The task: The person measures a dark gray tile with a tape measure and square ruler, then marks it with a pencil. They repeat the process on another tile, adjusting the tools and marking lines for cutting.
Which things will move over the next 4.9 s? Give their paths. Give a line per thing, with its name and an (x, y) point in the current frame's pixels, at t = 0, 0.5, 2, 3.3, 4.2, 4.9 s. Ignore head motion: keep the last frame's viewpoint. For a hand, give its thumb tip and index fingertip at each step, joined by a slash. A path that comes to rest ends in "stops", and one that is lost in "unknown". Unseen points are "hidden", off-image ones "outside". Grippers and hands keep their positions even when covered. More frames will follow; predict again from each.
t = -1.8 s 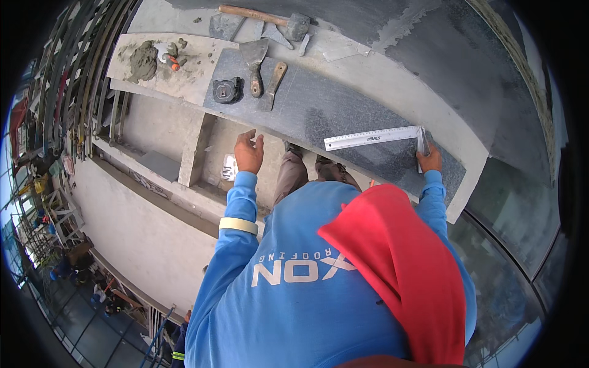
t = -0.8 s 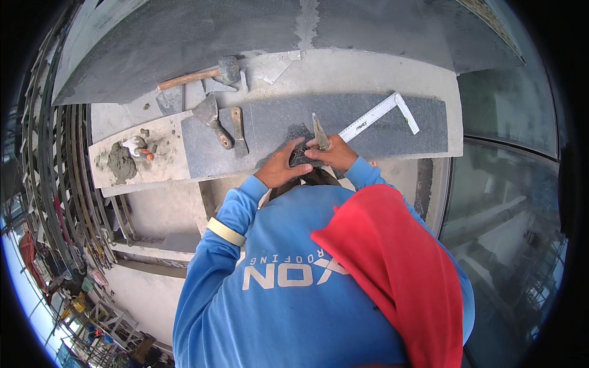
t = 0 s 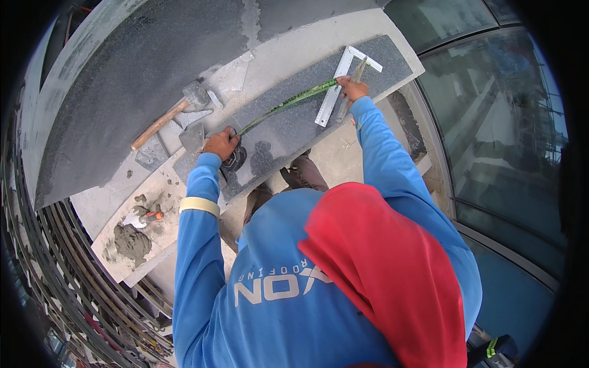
black tape measure with green tape: (234, 156) (218, 165) (223, 154) (220, 152) (218, 153) (224, 149)
pointed metal marking tool: (352, 87) (314, 77) (299, 73) (297, 73) (324, 98) (339, 132)
left hand: (239, 138)/(232, 136) (223, 141)/(221, 146) (222, 127)/(211, 133) (221, 129)/(211, 135) (221, 130)/(210, 134) (224, 128)/(214, 131)
right hand: (337, 80)/(338, 80) (301, 81)/(305, 81) (289, 82)/(293, 82) (288, 83)/(292, 84) (312, 102)/(313, 104) (328, 133)/(328, 137)

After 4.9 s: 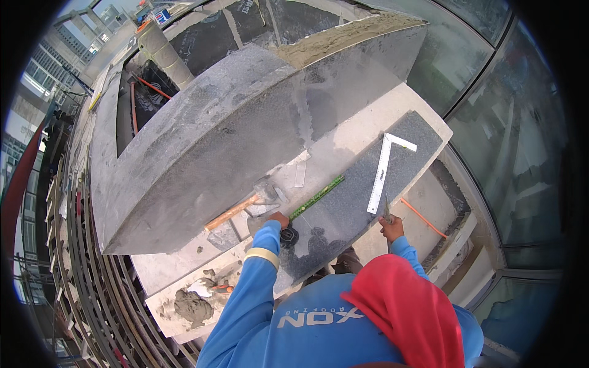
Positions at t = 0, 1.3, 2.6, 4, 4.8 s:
black tape measure with green tape: (288, 236) (290, 230) (382, 170) (388, 159) (391, 157)
pointed metal marking tool: (387, 215) (415, 213) (429, 150) (401, 124) (388, 94)
left hand: (288, 218)/(279, 220) (294, 204)/(293, 216) (385, 149)/(378, 159) (381, 144)/(372, 151) (383, 142)/(377, 147)
right hand: (378, 218)/(378, 221) (407, 215)/(409, 221) (429, 153)/(429, 149) (408, 122)/(402, 121) (392, 124)/(389, 119)

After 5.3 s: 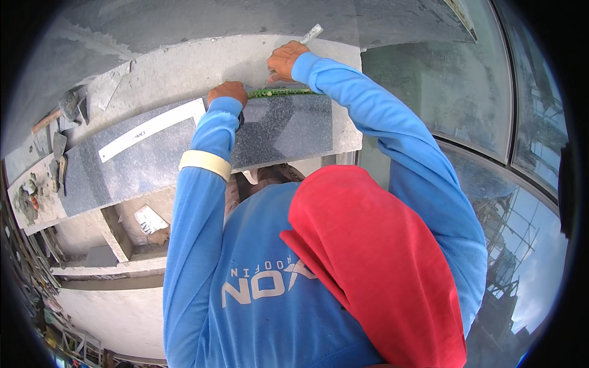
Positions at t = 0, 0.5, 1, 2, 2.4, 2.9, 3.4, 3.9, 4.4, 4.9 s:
black tape measure with green tape: (240, 119) (236, 119) (237, 119) (226, 122) (229, 119) (230, 120) (235, 118) stops
pointed metal marking tool: (306, 39) (303, 39) (302, 38) (330, 79) (334, 83) (318, 57) (311, 46) (310, 46) (298, 37) (299, 37)
right hand: (273, 80)/(279, 69) (272, 81)/(281, 70) (271, 81)/(279, 69) (322, 88)/(326, 88) (321, 86)/(327, 83) (272, 83)/(282, 71) (272, 82)/(281, 76) (272, 83)/(278, 74) (272, 81)/(274, 71) (272, 81)/(273, 70)

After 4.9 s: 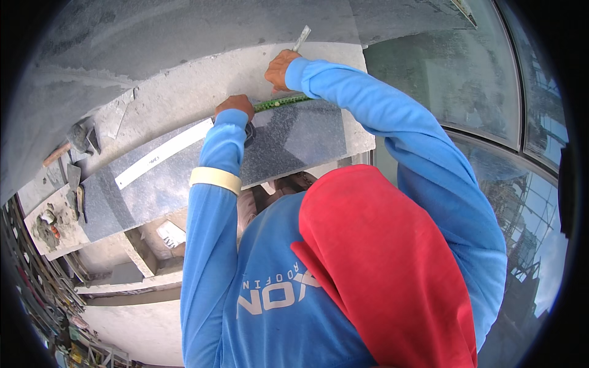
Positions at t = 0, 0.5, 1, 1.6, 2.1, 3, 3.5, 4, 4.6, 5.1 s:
white L-shaped square ruler: (161, 153) (161, 153) (161, 153) (161, 153) (161, 153) (167, 149) (276, 125) (286, 136) (286, 138) (297, 134)
black tape measure with green tape: (249, 133) (248, 133) (247, 134) (247, 133) (243, 151) (198, 176) (176, 189) stops
pointed metal marking tool: (298, 43) (302, 46) (301, 46) (303, 34) (333, 67) (230, 146) (312, 156) (322, 170) (334, 170) (347, 171)
left hand: (243, 108)/(242, 109) (244, 108)/(241, 108) (244, 108)/(240, 108) (243, 108)/(239, 108) (263, 129)/(253, 130) (165, 158)/(155, 155) (225, 158)/(216, 145) (288, 140)/(273, 123) (289, 137)/(269, 123) (302, 139)/(275, 118)
right hand: (277, 92)/(278, 80) (278, 93)/(280, 81) (275, 92)/(281, 82) (271, 66)/(277, 62) (282, 90)/(296, 87) (213, 160)/(222, 132) (310, 166)/(331, 146) (316, 179)/(315, 168) (327, 174)/(322, 172) (338, 169)/(333, 167)

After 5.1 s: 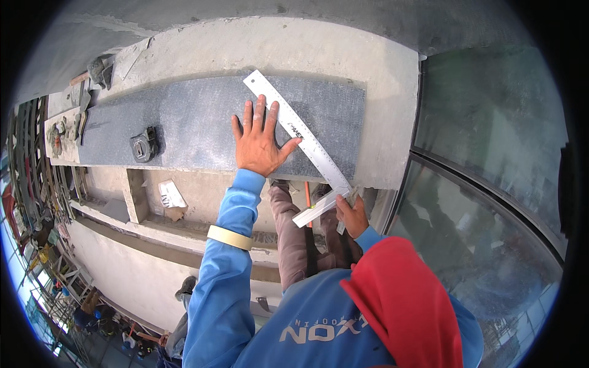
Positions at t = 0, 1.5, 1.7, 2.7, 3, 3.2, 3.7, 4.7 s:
pointed metal marking tool: (350, 204) (349, 195) (349, 196) (352, 197) (355, 198) (356, 198) (355, 198) (368, 200)
left hand: (300, 141)/(273, 104) (291, 135)/(267, 97) (291, 136)/(267, 98) (295, 138)/(269, 100) (299, 137)/(274, 100) (300, 137)/(275, 100) (301, 135)/(276, 98) (306, 137)/(269, 92)
right hand: (339, 196)/(335, 192) (339, 185)/(335, 193) (340, 186)/(335, 193) (345, 184)/(340, 190) (347, 184)/(345, 190) (348, 185)/(349, 192) (349, 184)/(344, 188) (361, 214)/(362, 203)

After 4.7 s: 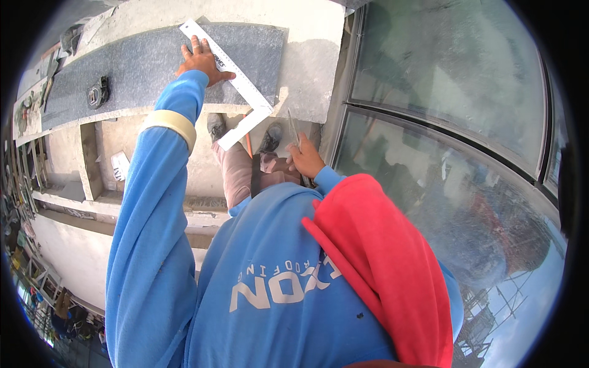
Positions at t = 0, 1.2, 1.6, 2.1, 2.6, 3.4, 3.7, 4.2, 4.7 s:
pointed metal marking tool: (295, 134) (285, 102) (284, 102) (284, 100) (293, 92) hidden hidden hidden hidden
right hand: (289, 147)/(291, 139) (273, 111)/(271, 112) (273, 111)/(271, 112) (273, 111)/(271, 113) (295, 111)/(297, 90) (253, 86)/(239, 62) (249, 80)/(235, 56) (229, 59)/(220, 37) (243, 76)/(230, 52)

